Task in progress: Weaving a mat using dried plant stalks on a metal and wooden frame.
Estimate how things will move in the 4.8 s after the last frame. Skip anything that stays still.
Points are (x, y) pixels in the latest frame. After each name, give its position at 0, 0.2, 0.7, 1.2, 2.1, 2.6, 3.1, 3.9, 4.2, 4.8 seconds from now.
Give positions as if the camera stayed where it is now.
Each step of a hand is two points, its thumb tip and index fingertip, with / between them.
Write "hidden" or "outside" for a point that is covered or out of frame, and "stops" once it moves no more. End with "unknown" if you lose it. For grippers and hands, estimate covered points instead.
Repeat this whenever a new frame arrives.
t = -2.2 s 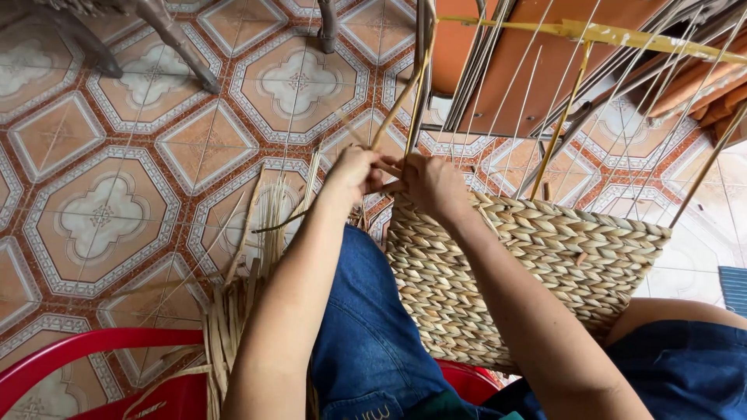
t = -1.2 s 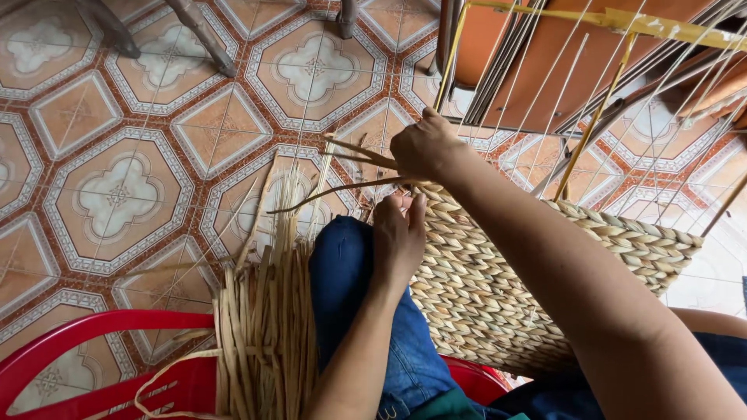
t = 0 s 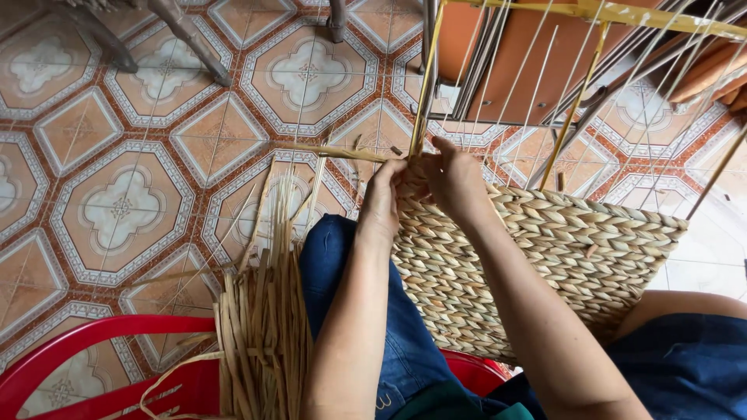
dried weaving stalks: (362, 155) (366, 157) (371, 156) (437, 220) (472, 174) (460, 172) (481, 191) (468, 203) (479, 198) (486, 191)
left hand: (401, 158)/(420, 162) (394, 148)/(413, 153) (392, 166)/(390, 149) (402, 151)/(409, 150) (411, 154)/(415, 156) (430, 158)/(437, 149) (424, 144)/(424, 144) (430, 154)/(432, 150) (435, 161)/(436, 160) (427, 140)/(422, 138)
right hand: (425, 157)/(431, 139) (416, 151)/(421, 129) (478, 199)/(472, 201) (454, 244)/(446, 227) (462, 118)/(458, 128) (446, 167)/(456, 140) (422, 235)/(408, 225) (511, 141)/(483, 152) (483, 171)/(484, 145) (499, 177)/(512, 177)

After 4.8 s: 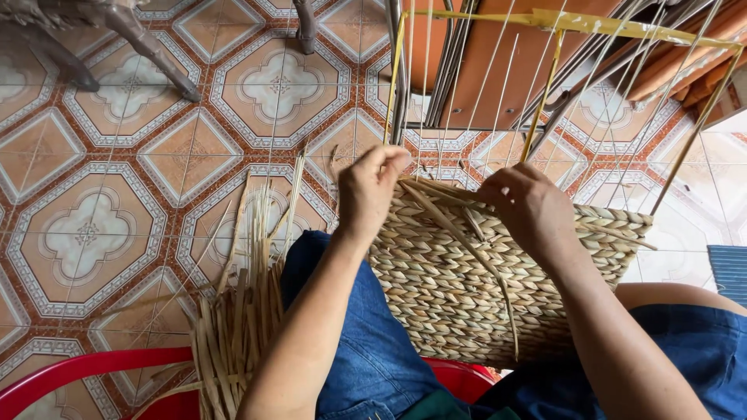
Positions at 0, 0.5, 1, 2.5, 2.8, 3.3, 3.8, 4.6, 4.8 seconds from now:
woven mat on yellow metal frame: (508, 239) (512, 245) (506, 245) (513, 243) (514, 245) (507, 246) (505, 246) (490, 242) (479, 236)
dried weaving stalks: (467, 204) (459, 189) (458, 183) (477, 174) (502, 148) (470, 219) (489, 209) (480, 204) (486, 203)
left hand: (406, 156)/(401, 154) (433, 188)/(434, 179) (426, 173)/(429, 163) (448, 178)/(443, 178) (442, 178)/(440, 171) (444, 174)/(442, 176) (457, 170)/(457, 175) (369, 167)/(377, 165) (360, 189)/(349, 174)
right hand: (478, 190)/(491, 189) (466, 181)/(465, 167) (464, 174)/(459, 174) (474, 184)/(468, 169) (474, 162)/(470, 151) (527, 170)/(515, 173) (501, 204)/(525, 204) (524, 206)/(543, 209) (536, 209)/(548, 209)

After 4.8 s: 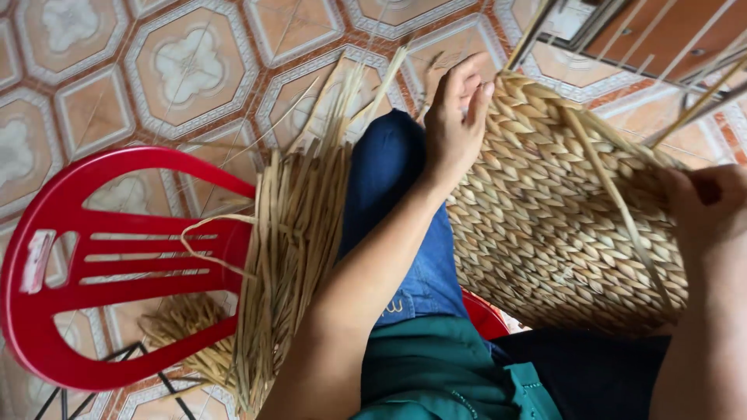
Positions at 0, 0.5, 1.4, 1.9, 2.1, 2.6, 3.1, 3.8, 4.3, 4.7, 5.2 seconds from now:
woven mat on yellow metal frame: (584, 192) (577, 199) (672, 199) (631, 204) (640, 198) (648, 195) (644, 197) (639, 205) (640, 206) (636, 204) (632, 211)
dried weaving stalks: (613, 157) (602, 165) (734, 180) (658, 187) (645, 189) (628, 189) (666, 174) (674, 121) (640, 153) (639, 155) (639, 163)
long dried plant stalk: hidden (270, 245) (709, 224) (735, 197) (744, 187) outside (736, 252) outside outside outside outside
left hand: (487, 85)/(482, 65) (264, 200)/(257, 202) (672, 196)/(674, 176) (602, 121)/(598, 113) (601, 120)/(602, 114) (591, 125)/(602, 114) (618, 105)/(609, 93) (616, 115)/(621, 109) (610, 126)/(628, 121) (633, 113)/(630, 106) (628, 130)/(620, 125)
right hand: (669, 186)/(683, 192) (670, 184)/(676, 189) outside unknown

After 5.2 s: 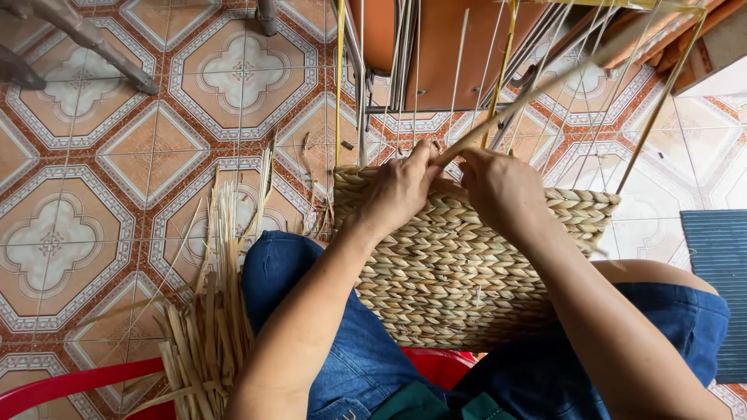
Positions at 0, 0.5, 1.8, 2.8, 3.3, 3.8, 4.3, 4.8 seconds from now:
dried weaving stalks: (458, 187) (482, 225) (508, 133) (508, 128) (495, 151) (492, 196) (483, 188) (482, 172)
long dried plant stalk: (537, 93) (584, 186) (596, 200) (594, 219) (579, 265) (602, 261) (583, 224) (500, 53)
left hand: (438, 165)/(431, 163) (442, 171)/(442, 174) (458, 168)/(448, 170) (454, 170)/(454, 168) (460, 167)/(460, 168) (463, 163)/(462, 164) (457, 159)/(451, 151) (474, 178)/(467, 172)
right hand: (463, 164)/(460, 158) (473, 176)/(475, 157) (476, 177)/(479, 166) (485, 156)/(482, 158) (510, 164)/(501, 165) (496, 191)/(505, 187) (513, 205)/(515, 189) (474, 164)/(464, 137)

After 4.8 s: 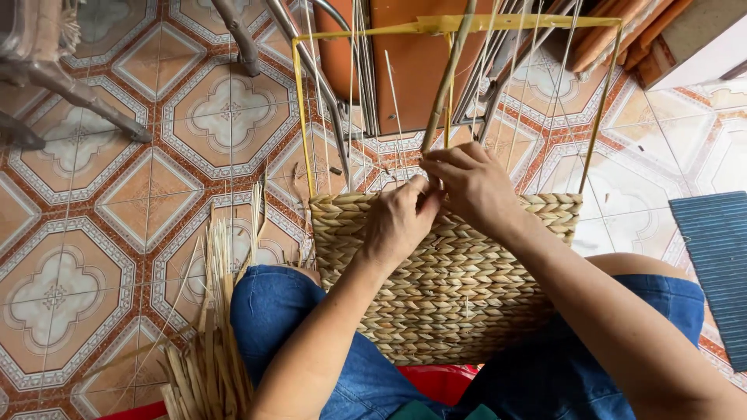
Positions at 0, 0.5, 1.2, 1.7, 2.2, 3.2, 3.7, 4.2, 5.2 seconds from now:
dried weaving stalks: (449, 187) (488, 214) (490, 225) (522, 165) (472, 134) (500, 202) (512, 230) (509, 234) (521, 199)
long dried plant stalk: (449, 76) (440, 79) (579, 193) (580, 223) (594, 255) (614, 221) (524, 100) (604, 201) (597, 201)
left hand: (442, 193)/(435, 188) (434, 186)/(436, 188) (419, 178)/(420, 167) (460, 194)/(460, 189) (460, 184)/(461, 180) (481, 187)/(486, 181) (483, 179)/(483, 181) (496, 193)/(501, 184) (495, 195)/(496, 193)
right hand: (441, 179)/(428, 156) (480, 131)/(470, 117) (548, 202)/(525, 208) (608, 156)/(555, 169) (482, 175)/(484, 179) (514, 214)/(519, 204) (507, 177)/(504, 175) (529, 197)/(547, 185) (537, 194)/(543, 185)

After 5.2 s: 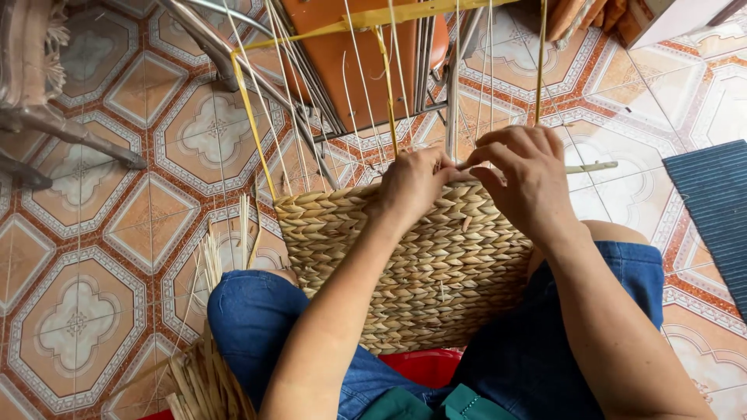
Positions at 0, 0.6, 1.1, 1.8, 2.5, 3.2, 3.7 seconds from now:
dried weaving stalks: (467, 177) (473, 134) (474, 188) (487, 176) (482, 198) (485, 196) (500, 182)
long dried plant stalk: (537, 170) (537, 205) (537, 205) (539, 203) (475, 100) (529, 184) (530, 184)
left hand: (449, 176)/(451, 175) (451, 162)/(452, 158) (461, 168)/(465, 165) (453, 161)/(448, 154) (458, 160)/(457, 158) (466, 161)/(465, 157) (484, 181)/(489, 170)
right hand: (471, 171)/(475, 162) (468, 165)/(468, 164) (483, 177)/(500, 163) (491, 203)/(497, 190) (484, 159)/(482, 159) (509, 180)/(533, 180) (510, 185)/(513, 179)

